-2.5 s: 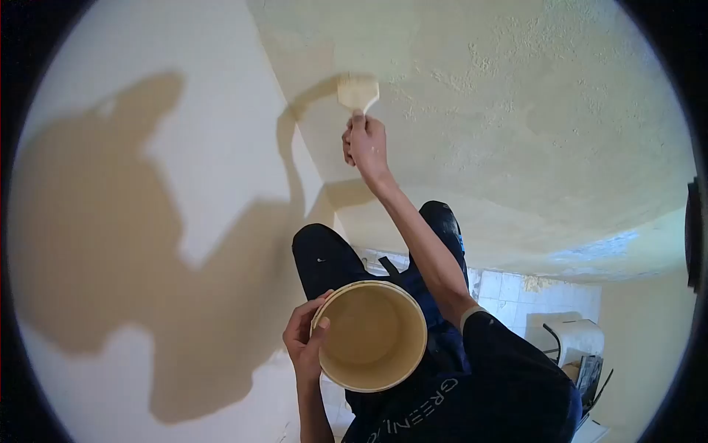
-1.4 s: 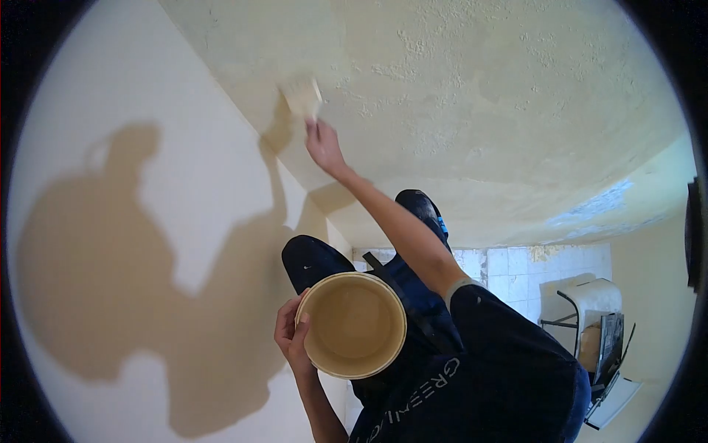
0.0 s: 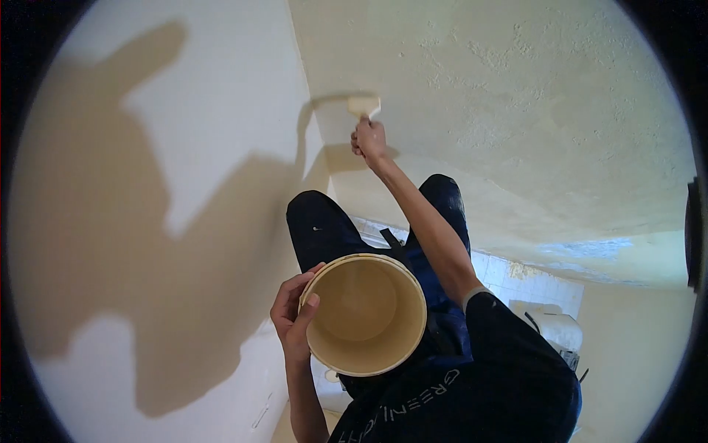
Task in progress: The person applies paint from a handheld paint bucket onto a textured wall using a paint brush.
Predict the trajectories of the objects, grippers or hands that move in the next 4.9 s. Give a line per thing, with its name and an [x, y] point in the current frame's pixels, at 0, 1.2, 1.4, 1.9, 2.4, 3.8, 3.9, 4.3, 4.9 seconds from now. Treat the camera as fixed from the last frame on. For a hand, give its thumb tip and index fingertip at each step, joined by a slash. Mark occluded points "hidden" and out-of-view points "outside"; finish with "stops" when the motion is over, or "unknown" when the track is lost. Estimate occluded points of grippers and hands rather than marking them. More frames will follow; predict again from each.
wide paint brush: [364, 109] [366, 159] [366, 139] [368, 145] [353, 141] [468, 97] [469, 109] [475, 145] [457, 158]
white plastic paint bucket: hidden [356, 297] [362, 295] [372, 294] [373, 298] [388, 324] [388, 323] [384, 310] [339, 304]
right hand: [365, 112]/[359, 131] [356, 163]/[359, 167] [360, 140]/[361, 147] [365, 152]/[365, 168] [348, 140]/[347, 149] [470, 111]/[454, 129] [472, 125]/[464, 146] [475, 158]/[461, 165] [455, 158]/[450, 171]

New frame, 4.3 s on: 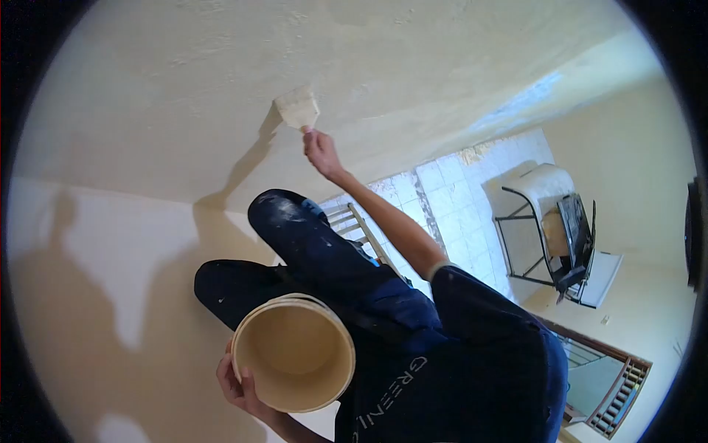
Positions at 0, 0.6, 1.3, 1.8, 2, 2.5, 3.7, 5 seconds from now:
wide paint brush: [301, 115] [299, 137] [291, 158] [276, 353] [276, 357] [282, 353] [281, 343] [369, 186]
white plastic paint bucket: [293, 353] [271, 357] [276, 356] [282, 352] [268, 369] [269, 379] [268, 377] [280, 357]
left hand: [245, 370]/[228, 352] [228, 375]/[209, 360] [231, 372]/[216, 354] [239, 357]/[227, 342] [232, 363]/[222, 349] [236, 371]/[224, 356] stops
right hand: [308, 128]/[304, 143] [297, 138]/[300, 156] [322, 172]/[315, 186] [314, 342]/[293, 340] [299, 346]/[283, 346] [304, 342]/[300, 343] [304, 329]/[286, 332] [390, 201]/[382, 204]

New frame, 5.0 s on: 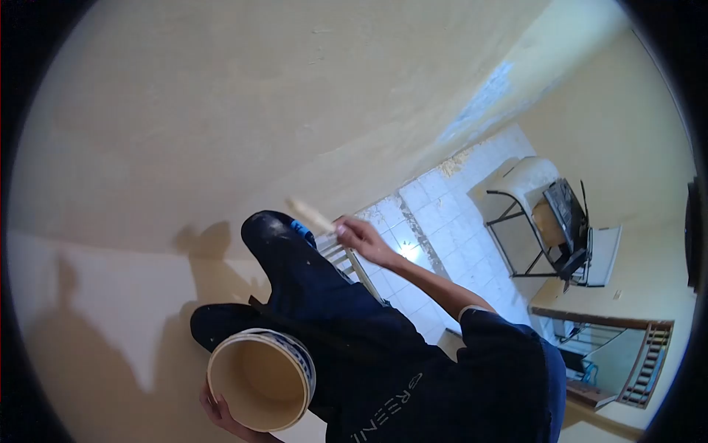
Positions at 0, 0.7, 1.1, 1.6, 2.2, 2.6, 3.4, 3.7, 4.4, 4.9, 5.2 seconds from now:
wide paint brush: [317, 220] [371, 140] [372, 128] [368, 144] [371, 159] [376, 108] [395, 72] [367, 148] [411, 57] [400, 102] [426, 57]
white plastic paint bucket: [261, 380] [257, 383] [255, 382] [252, 377] [253, 376] [255, 373] [251, 373] stops
left hand: [224, 393]/[211, 379] [209, 402]/[199, 385] [213, 399]/[194, 386] [207, 388]/[191, 375] [201, 383]/[190, 366] [204, 390]/[197, 372] [204, 391]/[189, 376] [205, 385]/[186, 372] [200, 372]/[184, 357] [191, 370]/[178, 354] [193, 370]/[181, 355]
right hand: [338, 231]/[333, 234] [377, 154]/[379, 153] [376, 145]/[377, 143] [372, 151]/[375, 154] [375, 164]/[376, 169] [381, 121]/[379, 124] [400, 87]/[395, 97] [371, 157]/[376, 161] [415, 72]/[412, 85] [409, 105]/[415, 112] [436, 73]/[425, 77]

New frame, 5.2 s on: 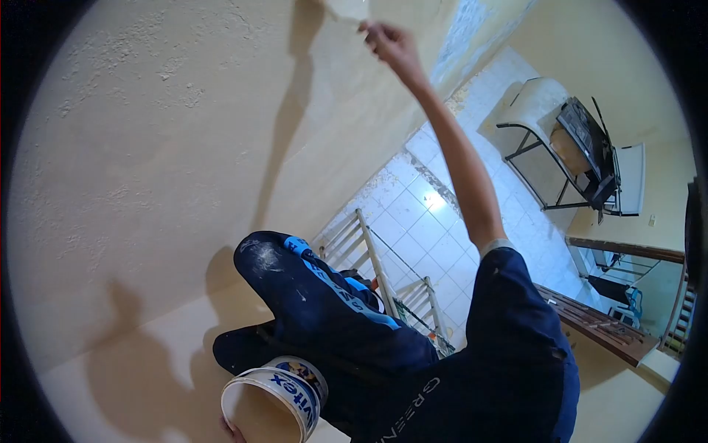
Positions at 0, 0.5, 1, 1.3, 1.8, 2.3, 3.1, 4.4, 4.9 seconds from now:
wide paint brush: [351, 10] [351, 121] [356, 35] [323, 116] [272, 113] [311, 182] [308, 164] [329, 140] [335, 144]
left hand: [224, 419]/[214, 405] [218, 422]/[207, 407] [226, 426]/[217, 411] [230, 431]/[224, 417] [243, 431]/[230, 418] [246, 429]/[241, 420] [242, 430]/[237, 418] [236, 431]/[230, 415] [240, 432]/[235, 419]
right hand: [370, 25]/[361, 35] [358, 125]/[368, 129] [367, 57]/[366, 66] [327, 129]/[328, 141] [290, 127]/[303, 137] [311, 182]/[319, 189] [314, 167]/[321, 178] [334, 145]/[339, 159] [330, 153]/[329, 166]

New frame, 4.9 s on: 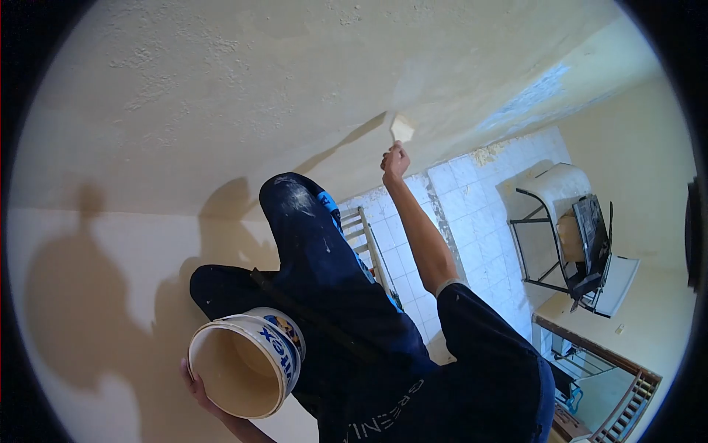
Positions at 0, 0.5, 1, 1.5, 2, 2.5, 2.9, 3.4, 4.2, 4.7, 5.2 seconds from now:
wide paint brush: [402, 132] [398, 127] [368, 139] [256, 351] [255, 337] [261, 346] [259, 349] [274, 315] [318, 224] [396, 109] [392, 125]
white plastic paint bucket: [246, 363] [243, 362] [245, 364] [240, 357] [230, 356] [234, 369] [232, 367] [233, 357] [255, 351] stops
left hand: [189, 375]/[186, 358] [188, 371]/[186, 352] [199, 371]/[188, 353] [204, 350]/[195, 337] [203, 347]/[194, 334] [206, 359]/[198, 346] [204, 358]/[197, 346] [204, 351]/[198, 338] stops
right hand: [393, 137]/[386, 149] [396, 132]/[393, 147] [381, 152]/[380, 172] [274, 342]/[258, 333] [278, 335]/[278, 336] [280, 343]/[279, 344] [270, 340]/[264, 331] [283, 312]/[312, 316] [342, 247]/[343, 262] [399, 133]/[403, 127] [393, 144]/[397, 142]

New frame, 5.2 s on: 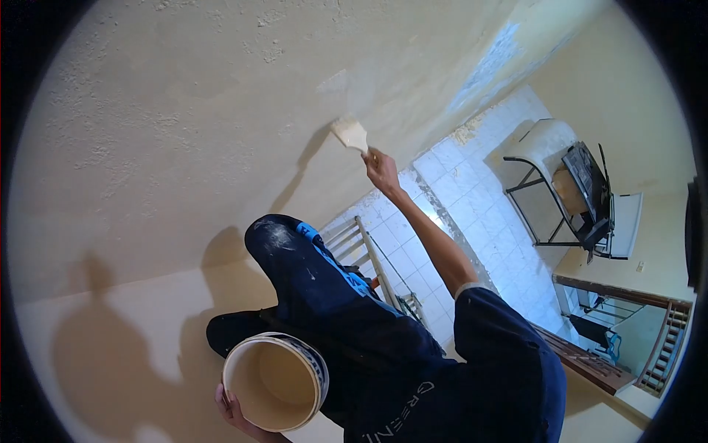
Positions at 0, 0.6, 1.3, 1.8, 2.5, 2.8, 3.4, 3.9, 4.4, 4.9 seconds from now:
wide paint brush: [354, 137] [350, 145] [342, 134] [343, 130] [333, 150] [324, 141] [307, 148] [307, 159] [299, 138] [326, 139]
right hand: [360, 155]/[364, 152] [358, 159]/[364, 158] [347, 150]/[350, 145] [353, 143]/[357, 143] [337, 162]/[343, 166] [328, 146]/[339, 153] [314, 161]/[313, 171] [312, 161]/[317, 178] [307, 152]/[311, 165] [334, 140]/[340, 155]

